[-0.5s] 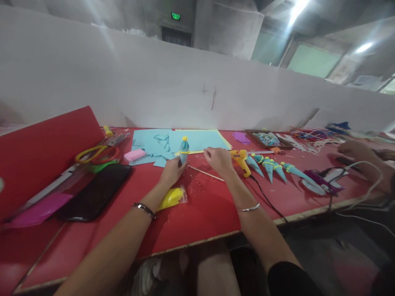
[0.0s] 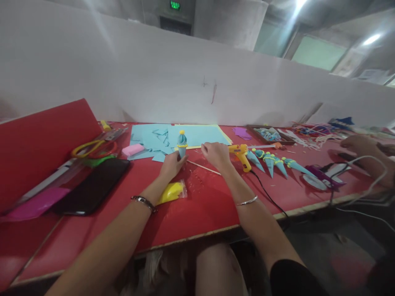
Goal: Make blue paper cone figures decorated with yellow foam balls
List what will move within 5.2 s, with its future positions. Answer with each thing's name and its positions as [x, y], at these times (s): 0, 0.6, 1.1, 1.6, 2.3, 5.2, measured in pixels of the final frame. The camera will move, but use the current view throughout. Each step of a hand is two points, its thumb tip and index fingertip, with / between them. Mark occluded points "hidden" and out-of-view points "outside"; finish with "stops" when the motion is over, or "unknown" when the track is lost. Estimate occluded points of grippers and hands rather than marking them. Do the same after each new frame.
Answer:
blue paper cone figure with yellow balls: [182, 146] [182, 143] [178, 143] [178, 145] [163, 158] [163, 155]
small plastic bag of yellow foam clay: [172, 192] [172, 192] [172, 192] [172, 192] [172, 192] [173, 184]
left hand: [187, 156]/[184, 162] [188, 155]/[186, 161] [186, 154]/[184, 156] [182, 156]/[178, 159] [171, 172]/[168, 183] [171, 167]/[168, 178]
right hand: [203, 145]/[206, 150] [201, 146]/[204, 150] [199, 147]/[201, 152] [198, 151]/[201, 156] [193, 177]/[196, 180] [186, 156]/[185, 160]

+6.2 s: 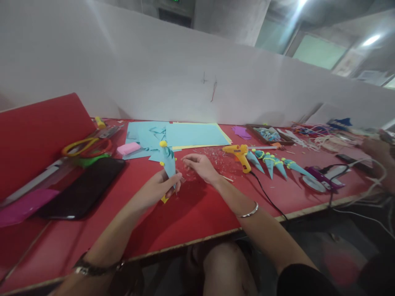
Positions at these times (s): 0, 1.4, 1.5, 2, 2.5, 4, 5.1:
blue paper cone figure with yellow balls: [169, 161] [177, 166] [177, 167] [173, 170] [171, 172] [176, 172] [162, 163]
small plastic bag of yellow foam clay: [168, 196] [168, 196] [168, 196] [168, 196] [168, 196] [168, 196] [174, 185]
left hand: [183, 173]/[178, 187] [188, 182]/[183, 193] [189, 182]/[183, 192] [185, 182]/[181, 188] [182, 187]/[178, 191] [185, 190]/[183, 193] [172, 178]/[169, 185]
right hand: [183, 161]/[182, 161] [184, 161]/[185, 158] [185, 158]/[185, 157] [187, 160]/[185, 159] [182, 175]/[178, 172] [182, 173]/[182, 173] [195, 175]/[187, 172]

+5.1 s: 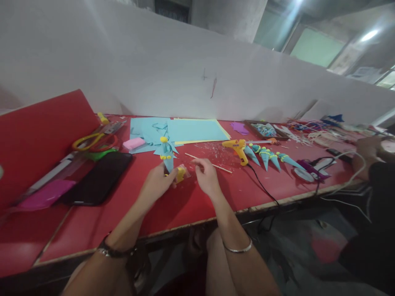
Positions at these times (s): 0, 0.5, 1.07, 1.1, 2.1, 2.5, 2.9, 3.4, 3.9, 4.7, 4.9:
blue paper cone figure with yellow balls: [167, 156] [166, 155] [169, 156] [169, 156] [170, 156] [172, 157] [175, 158] [175, 158] [176, 158] [166, 153] [167, 154]
small plastic bag of yellow foam clay: [180, 174] [178, 175] [177, 179] [177, 179] [175, 182] [176, 184] [181, 184] stops
left hand: [177, 169]/[174, 175] [178, 167]/[172, 176] [178, 170]/[173, 177] [178, 170]/[173, 177] [179, 171]/[174, 179] [180, 172]/[174, 181] [181, 173]/[176, 181] [181, 173]/[177, 180] [182, 173]/[177, 180] [184, 166]/[179, 170] [187, 168]/[182, 175]
right hand: [198, 167]/[190, 164] [189, 167]/[185, 170] [181, 179]/[184, 171] [181, 179]/[183, 170] [182, 178]/[177, 172] [182, 178]/[181, 178] [193, 165]/[192, 167] [190, 165]/[191, 165] [193, 162]/[194, 166] [189, 168]/[182, 162] [186, 170]/[177, 165]

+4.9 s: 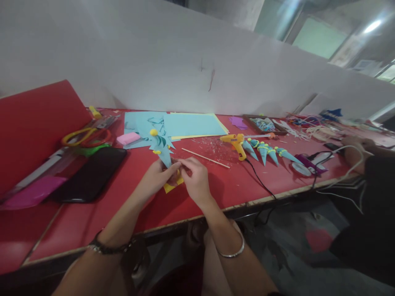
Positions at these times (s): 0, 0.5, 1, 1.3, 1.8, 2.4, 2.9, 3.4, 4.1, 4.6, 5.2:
blue paper cone figure with yellow balls: [162, 149] [158, 147] [162, 149] [165, 151] [164, 149] [169, 154] [167, 155] [171, 156] [180, 158] stops
left hand: [182, 164]/[177, 171] [182, 162]/[177, 169] [183, 165]/[176, 173] [185, 168]/[182, 175] [186, 167]/[178, 179] [187, 174]/[183, 184] [187, 173]/[184, 182] [186, 174]/[181, 184] [189, 177]/[182, 187] [186, 178]/[181, 190] [185, 180]/[182, 189]
right hand: [181, 166]/[172, 161] [181, 165]/[173, 160] [190, 158]/[185, 157] [189, 158]/[187, 157] [188, 159]/[185, 160] [190, 158]/[187, 154] [190, 160]/[183, 155] [188, 158]/[189, 154] [195, 158]/[190, 153] [186, 162]/[180, 158] [183, 163]/[184, 160]

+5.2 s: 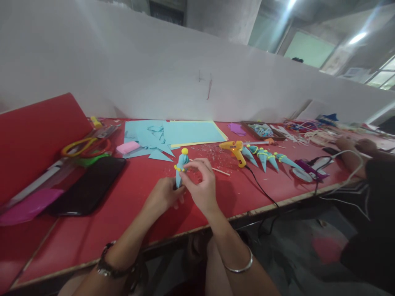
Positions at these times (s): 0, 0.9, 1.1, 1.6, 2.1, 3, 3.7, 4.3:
blue paper cone figure with yellow balls: [181, 168] [181, 168] [181, 168] [175, 164] [160, 156] [160, 154] [160, 162] [177, 159]
left hand: [185, 189]/[182, 199] [186, 187]/[181, 201] [186, 187]/[182, 201] [186, 178]/[183, 188] [181, 167]/[180, 168] [182, 169]/[179, 182] [182, 177]/[176, 186] [186, 179]/[179, 188]
right hand: [183, 172]/[184, 169] [187, 170]/[184, 170] [186, 171]/[183, 170] [194, 169]/[189, 166] [176, 177]/[171, 176] [197, 165]/[193, 163] [198, 164]/[192, 159] [202, 160]/[199, 163]

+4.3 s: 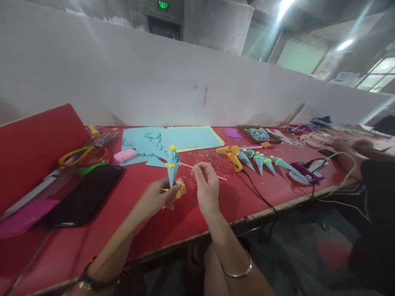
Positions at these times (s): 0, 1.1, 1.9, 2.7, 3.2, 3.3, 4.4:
blue paper cone figure with yellow balls: [173, 165] [180, 171] [181, 171] [181, 172] [181, 172] [180, 172] [166, 165]
left hand: [182, 185]/[175, 194] [193, 190]/[186, 200] [193, 191]/[186, 201] [193, 192]/[186, 202] [193, 193]/[187, 202] [194, 193]/[187, 203] [180, 180]/[174, 193]
right hand: [197, 166]/[195, 169] [186, 173]/[181, 170] [188, 172]/[184, 169] [188, 172]/[186, 169] [188, 173]/[186, 169] [186, 173]/[184, 170] [193, 174]/[190, 171]

